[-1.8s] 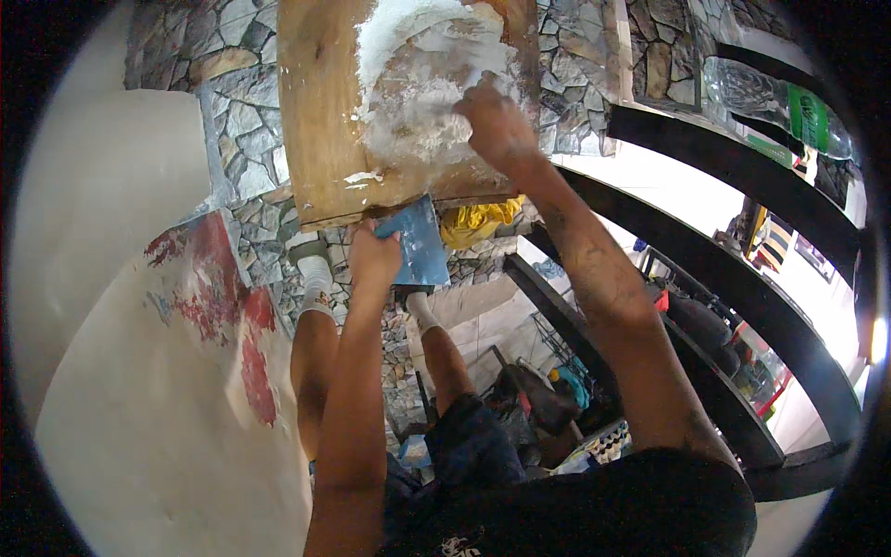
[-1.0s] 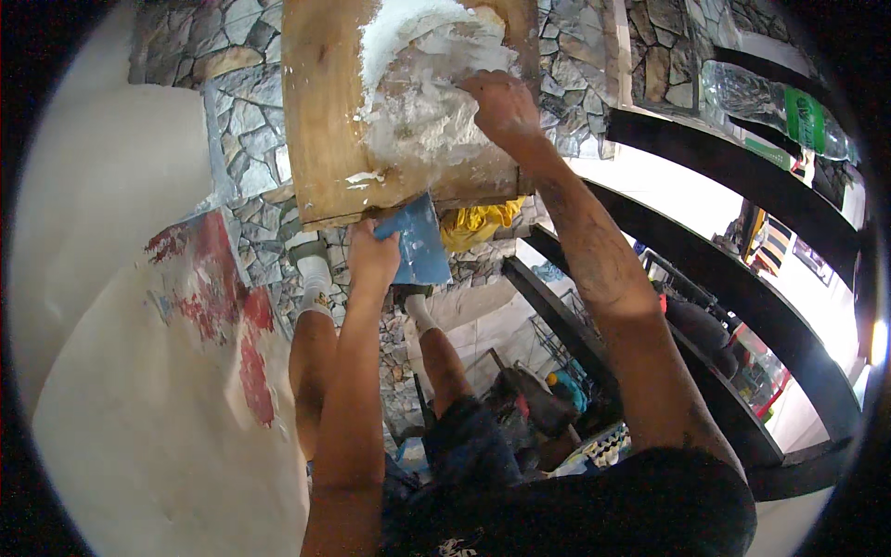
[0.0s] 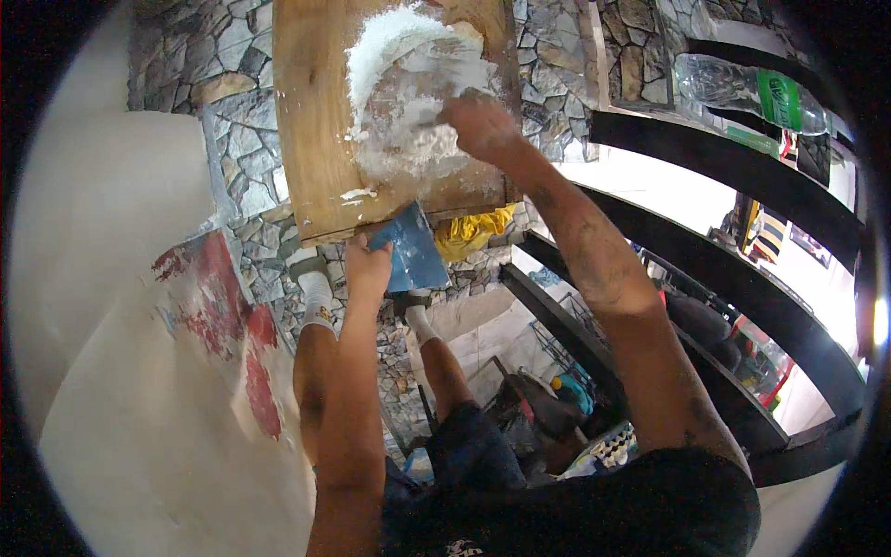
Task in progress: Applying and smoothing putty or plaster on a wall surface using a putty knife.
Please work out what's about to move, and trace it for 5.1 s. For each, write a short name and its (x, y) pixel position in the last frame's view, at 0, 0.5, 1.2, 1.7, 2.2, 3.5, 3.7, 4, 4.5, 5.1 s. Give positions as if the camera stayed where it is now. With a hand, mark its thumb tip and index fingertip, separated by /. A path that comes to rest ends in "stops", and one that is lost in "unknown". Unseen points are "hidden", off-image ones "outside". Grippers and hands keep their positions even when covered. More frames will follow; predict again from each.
blue putty scraper: (409, 251) (423, 247) (392, 255) (380, 261) (386, 260) (404, 252) (401, 257) (397, 250) (401, 265) (464, 164)
blue putty scraper: (445, 120) (462, 122) (504, 162) (476, 143) (424, 100) (458, 150) (442, 110) (440, 138) (466, 124) (486, 145)
left hand: (387, 245)/(373, 234) (399, 242)/(386, 231) (375, 258)/(357, 244) (364, 258)/(342, 243) (368, 257)/(351, 241) (388, 248)/(368, 237) (383, 252)/(367, 242) (378, 248)/(360, 240) (382, 256)/(366, 245) (457, 175)/(443, 169)
right hand: (463, 127)/(442, 120) (485, 126)/(462, 115) (516, 153)/(524, 149) (480, 133)/(499, 123) (430, 102)/(420, 78) (463, 168)/(451, 151) (457, 122)/(445, 110) (453, 156)/(447, 145) (484, 141)/(457, 125) (483, 146)/(495, 143)

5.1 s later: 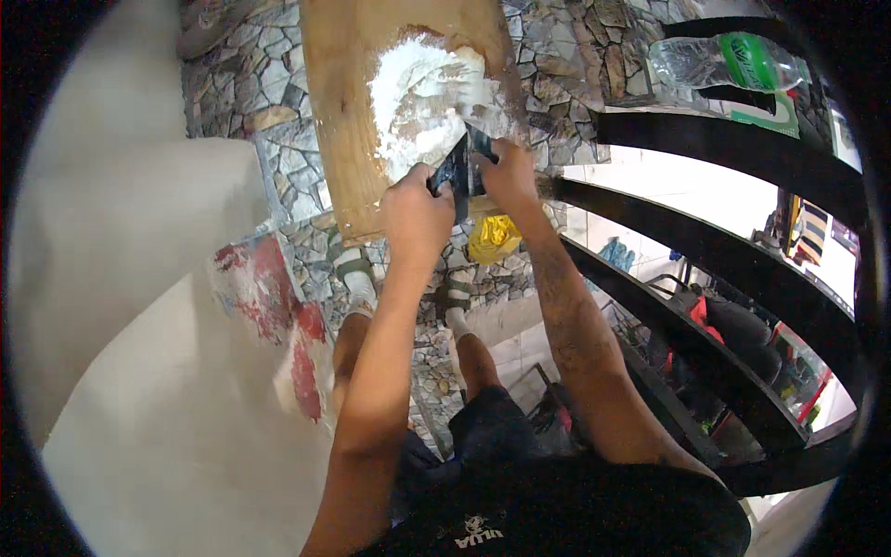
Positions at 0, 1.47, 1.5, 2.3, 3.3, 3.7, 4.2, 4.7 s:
blue putty scraper: (451, 174) (468, 166) (461, 172) (472, 156) (406, 172) (424, 199) (412, 181) (423, 184)
blue putty scraper: (480, 156) (494, 167) (492, 166) (496, 150) (545, 202) (486, 187) (455, 179) (459, 182)
left hand: (446, 184)/(433, 179) (450, 178)/(445, 170) (459, 187)/(457, 178) (465, 180)/(466, 175) (425, 194)/(425, 193) (448, 250)/(448, 246) (436, 229)/(432, 228) (434, 243)/(429, 243)
right hand: (477, 157)/(489, 153) (508, 196)/(509, 186) (505, 202)/(504, 193) (492, 205)/(495, 198) (551, 203)/(557, 199) (523, 206)/(523, 198) (483, 193)/(484, 183) (486, 191)/(492, 186)

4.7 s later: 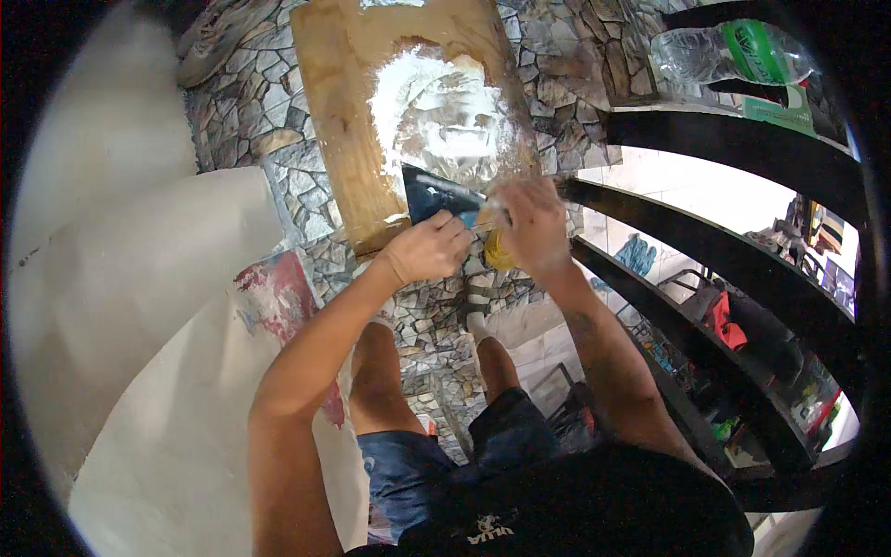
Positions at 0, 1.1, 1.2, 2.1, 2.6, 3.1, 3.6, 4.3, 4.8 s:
blue putty scraper: (439, 198) (439, 221) (409, 224) (410, 279) stops
blue putty scraper: (471, 198) (474, 163) (482, 166) (522, 211) stops
yellow rag: (498, 251) (498, 251) (498, 251) (571, 231) (515, 336) (628, 460) (656, 556) (627, 544) (644, 483)
left hand: (451, 257)/(446, 258) (453, 269)/(447, 273) (421, 259)/(422, 256) (392, 257)/(364, 260) (513, 325)/(512, 311) (566, 412)/(575, 380) (563, 467)/(600, 448) (613, 423)/(608, 395) (653, 383)/(640, 363)
right hand: (499, 206)/(504, 200) (494, 171)/(498, 160) (502, 175)/(505, 169) (563, 228)/(575, 214) (529, 336)/(529, 314) (562, 397)/(583, 362) (618, 504)/(626, 452) (556, 530)/(657, 490) (633, 528)/(646, 507)

